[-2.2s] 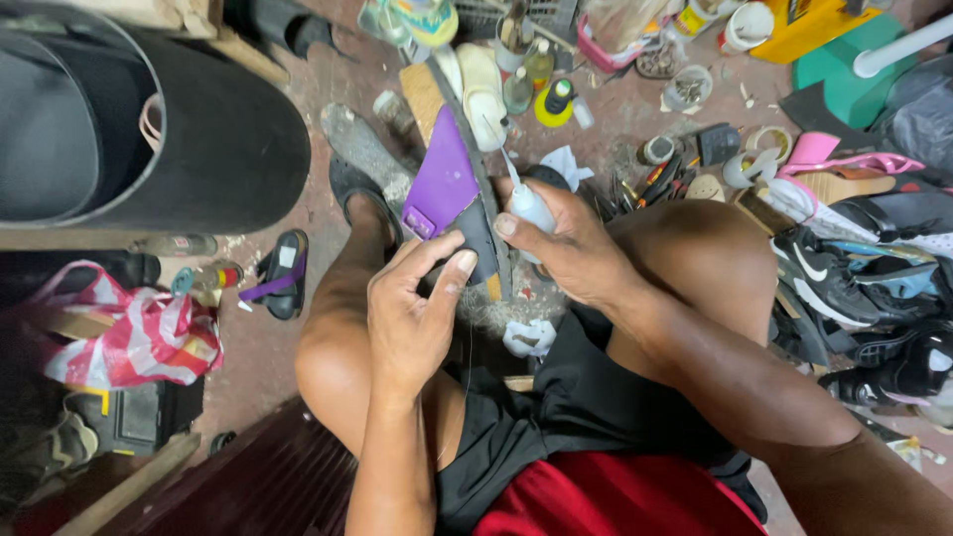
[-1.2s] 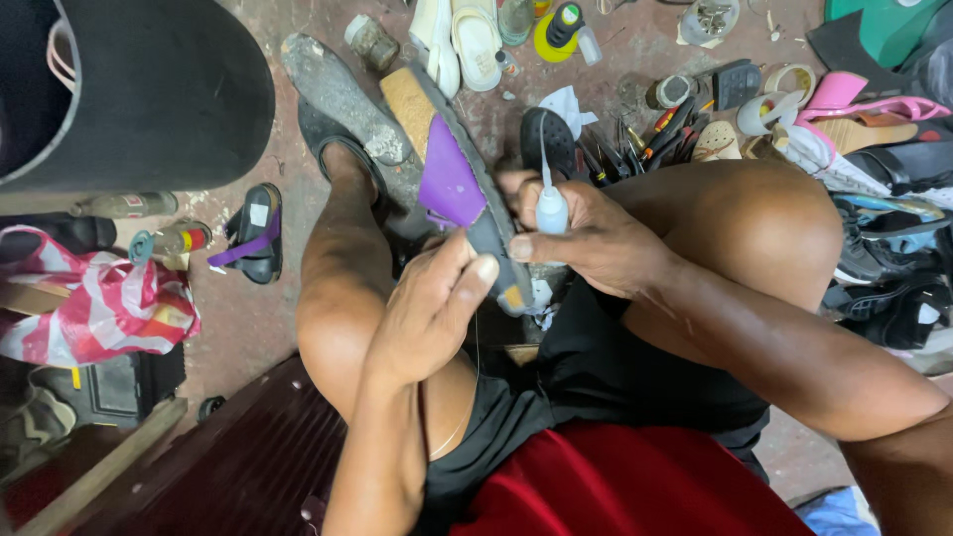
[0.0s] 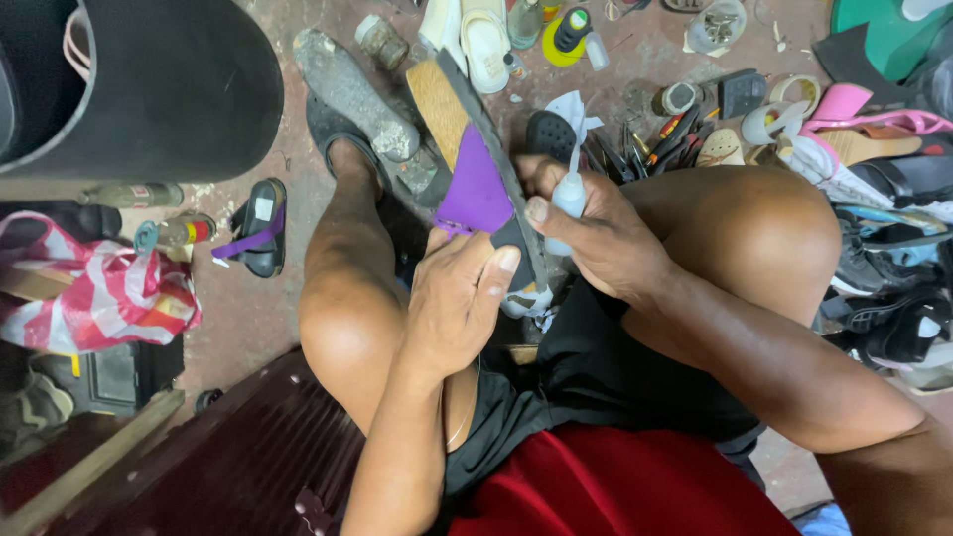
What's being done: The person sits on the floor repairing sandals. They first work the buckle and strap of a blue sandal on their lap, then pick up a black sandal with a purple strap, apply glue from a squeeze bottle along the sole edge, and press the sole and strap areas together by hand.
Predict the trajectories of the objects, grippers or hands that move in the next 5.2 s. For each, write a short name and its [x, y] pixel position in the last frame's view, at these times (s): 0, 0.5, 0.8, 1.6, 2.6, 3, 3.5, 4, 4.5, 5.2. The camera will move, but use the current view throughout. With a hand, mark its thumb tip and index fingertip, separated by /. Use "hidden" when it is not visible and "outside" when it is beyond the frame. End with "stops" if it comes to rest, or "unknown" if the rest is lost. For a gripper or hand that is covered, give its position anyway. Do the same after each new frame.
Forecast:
black-soled sandal with purple and black straps: [479, 176] [471, 166] [458, 162] [445, 181] [407, 176] [408, 176] [397, 181] [331, 212] [309, 219] [316, 215]
translucent glue squeeze bottle: [566, 204] [569, 200] [557, 203] [545, 216] [544, 218] [546, 223] [557, 203] [588, 183] [588, 221] [568, 242]
left hand: [508, 257]/[508, 256] [502, 245]/[508, 226] [483, 218]/[494, 221] [479, 219]/[495, 215] [461, 213]/[469, 241] [461, 219]/[470, 236] [430, 237]/[450, 220] [420, 232]/[416, 217] [410, 231]/[403, 236] [403, 230]/[398, 226]
right hand: [527, 209]/[522, 199] [524, 223]/[560, 221] [515, 209]/[521, 211] [505, 227]/[519, 227] [503, 229]/[521, 227] [511, 229]/[523, 232] [517, 203]/[522, 191] [570, 205]/[575, 165] [566, 222]/[592, 187] [561, 242]/[564, 221]

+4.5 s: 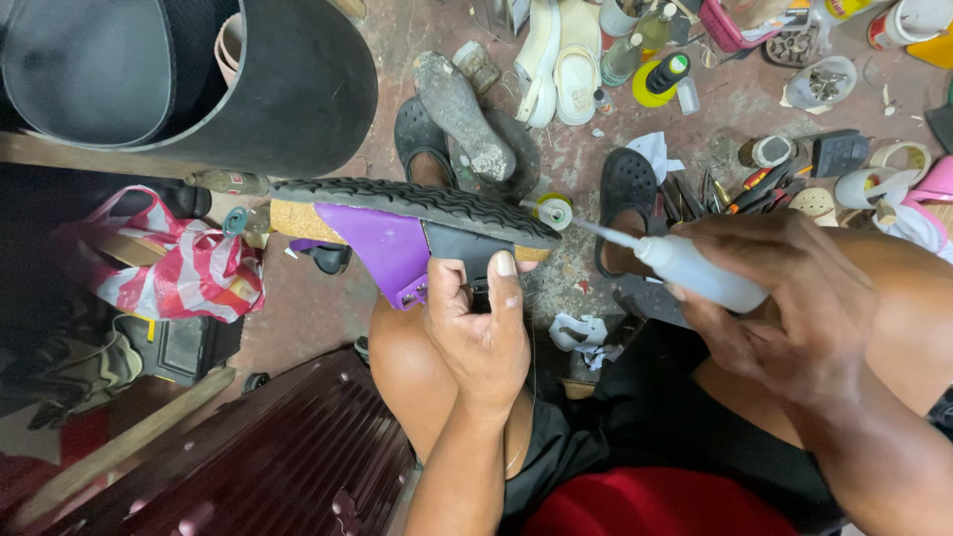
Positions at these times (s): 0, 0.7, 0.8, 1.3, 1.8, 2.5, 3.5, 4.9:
translucent glue squeeze bottle: [700, 272] [673, 290] [673, 290] [674, 290] [674, 291] [678, 292] [684, 292] [689, 293]
right hand: [673, 270]/[711, 239] [661, 289]/[675, 269] [663, 291]/[675, 267] [662, 292]/[676, 269] [663, 291]/[678, 272] [673, 292]/[681, 271] [683, 291]/[688, 268] [684, 286]/[692, 262]

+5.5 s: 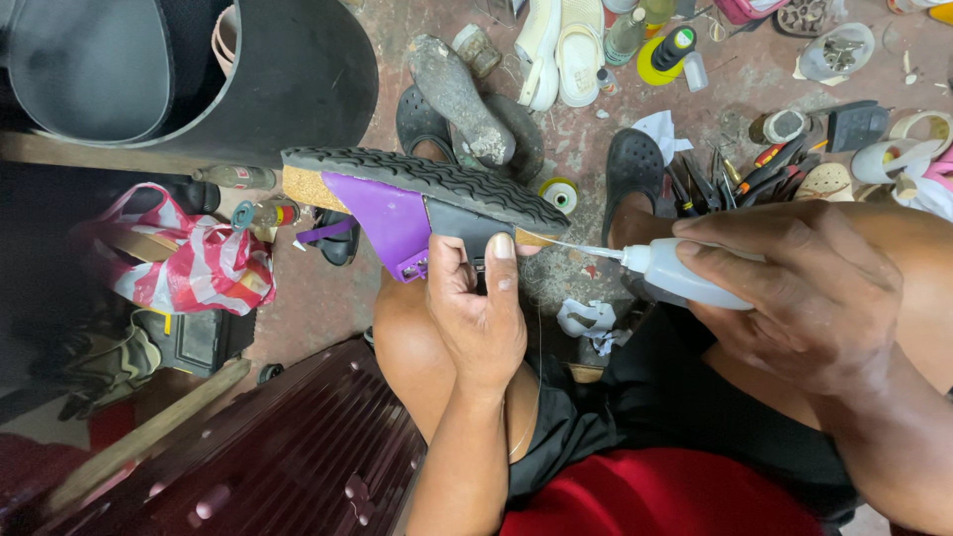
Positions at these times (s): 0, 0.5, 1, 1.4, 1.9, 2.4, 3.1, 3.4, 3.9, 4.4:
black-soled sandal with purple and black straps: [420, 205] [436, 197] [471, 189] [433, 203] [458, 191] [456, 186] [500, 175] [498, 178] [509, 176] [508, 181]
translucent glue squeeze bottle: [685, 272] [757, 243] [743, 175] [738, 151] [719, 124] [710, 129] stops
left hand: [502, 237]/[498, 229] [501, 235]/[500, 218] [517, 241]/[513, 240] [477, 259]/[473, 231] [488, 244]/[491, 224] [527, 245]/[530, 226] [555, 271]/[568, 222] [561, 273]/[574, 228] [560, 277]/[570, 248] [559, 282]/[570, 250]
right hand: [680, 264]/[687, 242] [733, 249]/[761, 196] outside [738, 143]/[737, 133] [708, 108]/[743, 86] [719, 118]/[700, 136] [592, 244]/[554, 163] [595, 265]/[545, 168] [590, 267]/[543, 183] [583, 276]/[543, 189]

